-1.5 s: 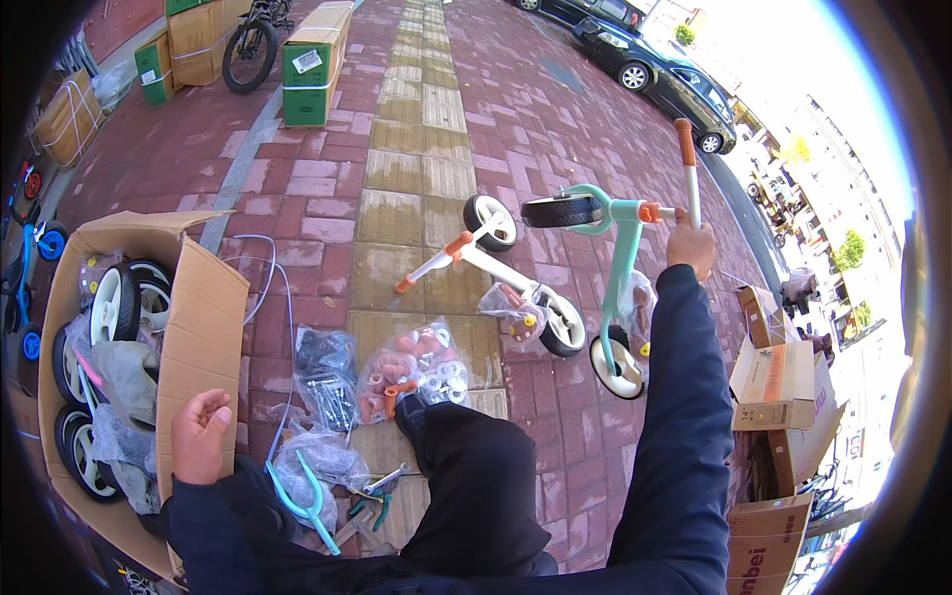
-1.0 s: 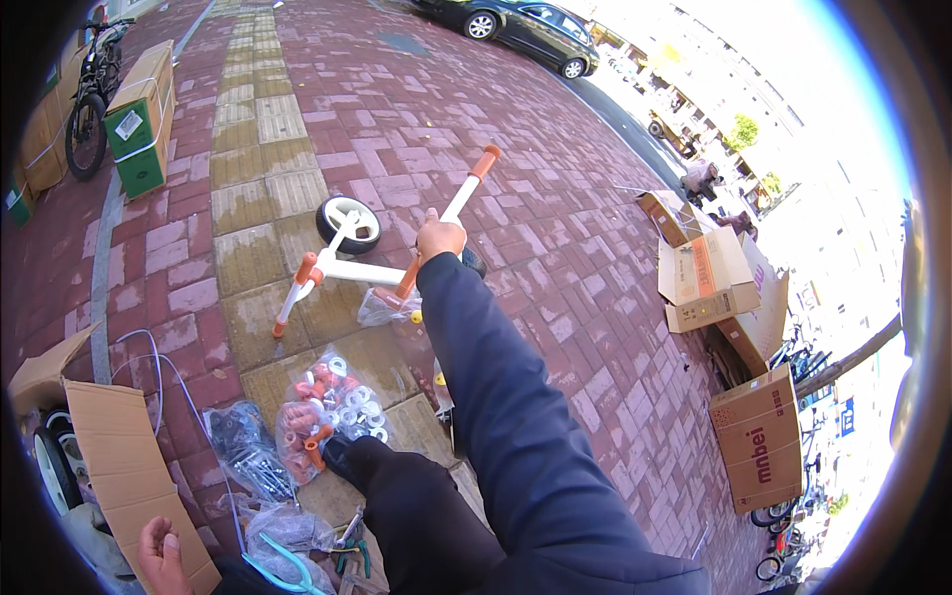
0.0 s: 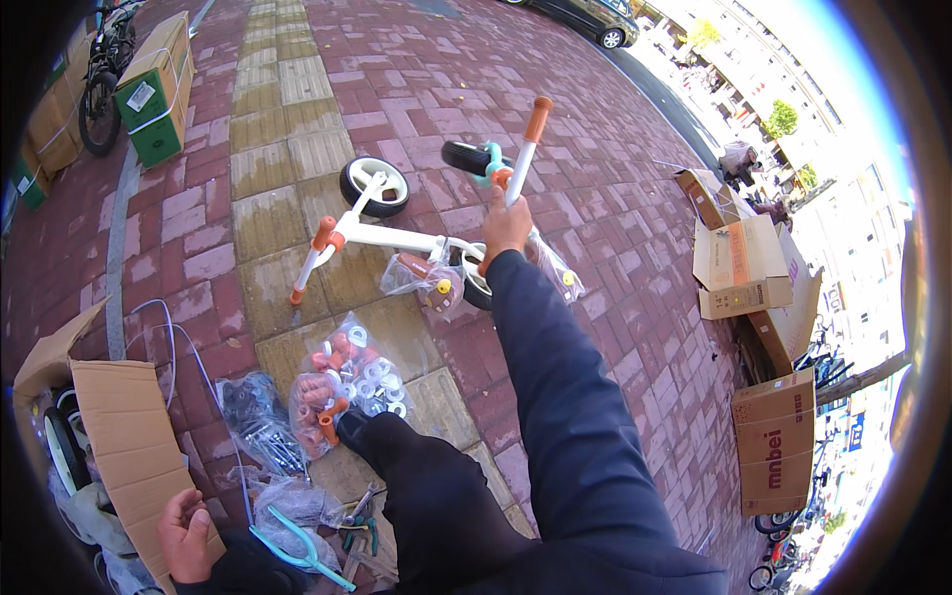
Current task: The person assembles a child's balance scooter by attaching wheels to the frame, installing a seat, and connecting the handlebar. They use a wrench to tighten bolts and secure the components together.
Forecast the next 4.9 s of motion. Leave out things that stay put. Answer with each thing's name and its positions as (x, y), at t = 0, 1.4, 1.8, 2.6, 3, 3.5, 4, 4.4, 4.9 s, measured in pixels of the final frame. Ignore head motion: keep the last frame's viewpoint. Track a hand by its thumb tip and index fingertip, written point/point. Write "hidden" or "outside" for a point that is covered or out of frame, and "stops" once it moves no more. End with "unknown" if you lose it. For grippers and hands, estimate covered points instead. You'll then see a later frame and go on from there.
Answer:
mint green balance bike: (506, 190) (498, 269) stops
pink bike frame: hidden (97, 526) (97, 526) (113, 506) (97, 512) (93, 511) (98, 543) (144, 534) (151, 416)
clear bubble wrap sleeve: hidden (75, 514) (75, 514) (85, 488) (78, 489) (76, 490) (59, 481) (126, 493) (162, 405)
left hand: (201, 516)/(193, 493) (164, 591)/(153, 590) (168, 553)/(155, 552) (145, 517)/(149, 525) (132, 510)/(136, 515) (125, 508)/(126, 510) (114, 553)/(93, 543) (154, 571)/(139, 563) (145, 568)/(102, 550)
right hand: (492, 189)/(500, 200) (251, 486)/(238, 458) (294, 534)/(278, 512) (291, 546)/(280, 520) (297, 552)/(290, 524) (301, 555)/(291, 527) (245, 565)/(222, 526) (155, 482)/(164, 492) (237, 315)/(205, 303)

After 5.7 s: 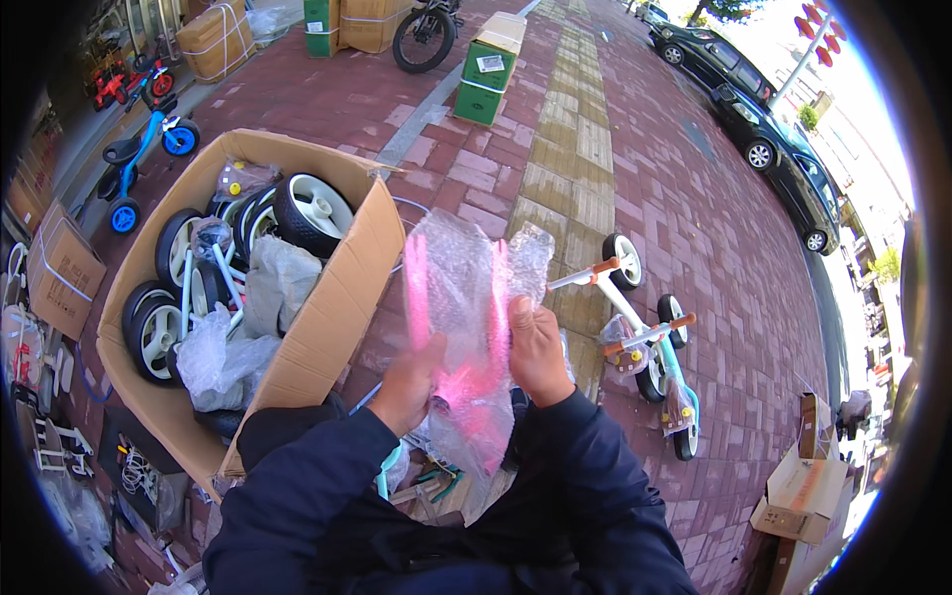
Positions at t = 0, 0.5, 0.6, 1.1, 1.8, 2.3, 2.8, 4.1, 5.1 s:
pink bike frame: (469, 379) (387, 354) (387, 347) (479, 359) (483, 353) (483, 378) (495, 387) (334, 313) (258, 276)
clear bubble wrap sleeve: (469, 335) (387, 332) (382, 347) (478, 333) (463, 352) (479, 357) (482, 403) (392, 314) (410, 305)
left hand: (434, 333)/(451, 337) (363, 303)/(374, 290) (366, 307)/(377, 296) (441, 331)/(447, 316) (413, 330)/(401, 310) (475, 388)/(475, 365) (467, 485)/(432, 477) (259, 258)/(292, 237) (171, 273)/(203, 234)
right hand: (516, 299)/(497, 324) (417, 397)/(424, 393) (413, 420)/(419, 416) (520, 299)/(513, 308) (567, 278)/(545, 291) (511, 293)/(507, 314) (576, 262)/(548, 283) (429, 388)/(433, 362) (449, 394)/(437, 348)

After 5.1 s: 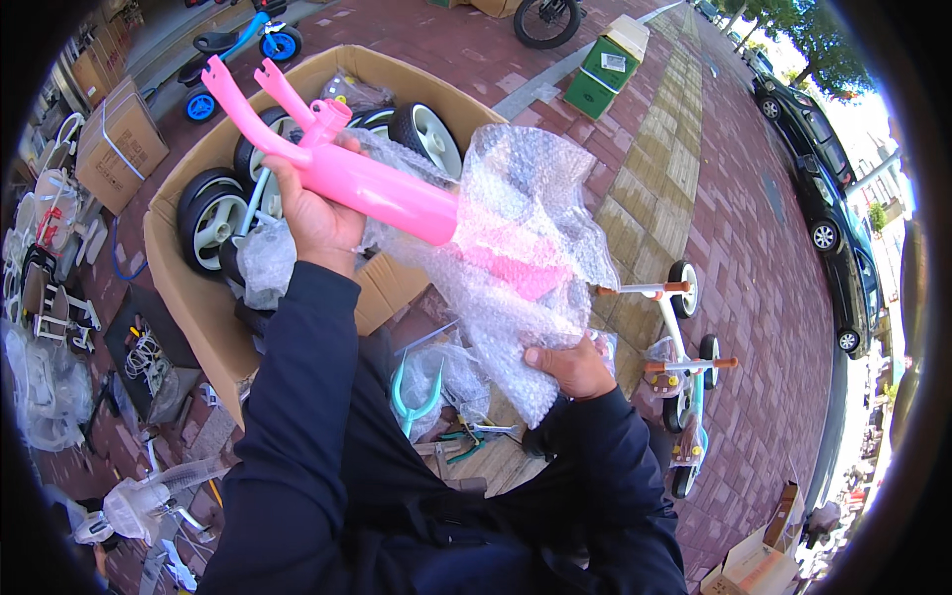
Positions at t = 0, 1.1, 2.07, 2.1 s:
pink bike frame: (364, 186) (512, 237) (569, 229) (570, 230)
clear bubble wrap sleeve: (521, 260) (427, 276) (354, 293) (356, 291)
left hand: (275, 153)/(323, 125) (548, 240)/(512, 213) (359, 340)/(348, 326) (358, 339)/(348, 327)
right hand: (533, 357)/(529, 310) (554, 288)/(541, 259) (529, 361)/(549, 330) (528, 361)/(548, 330)

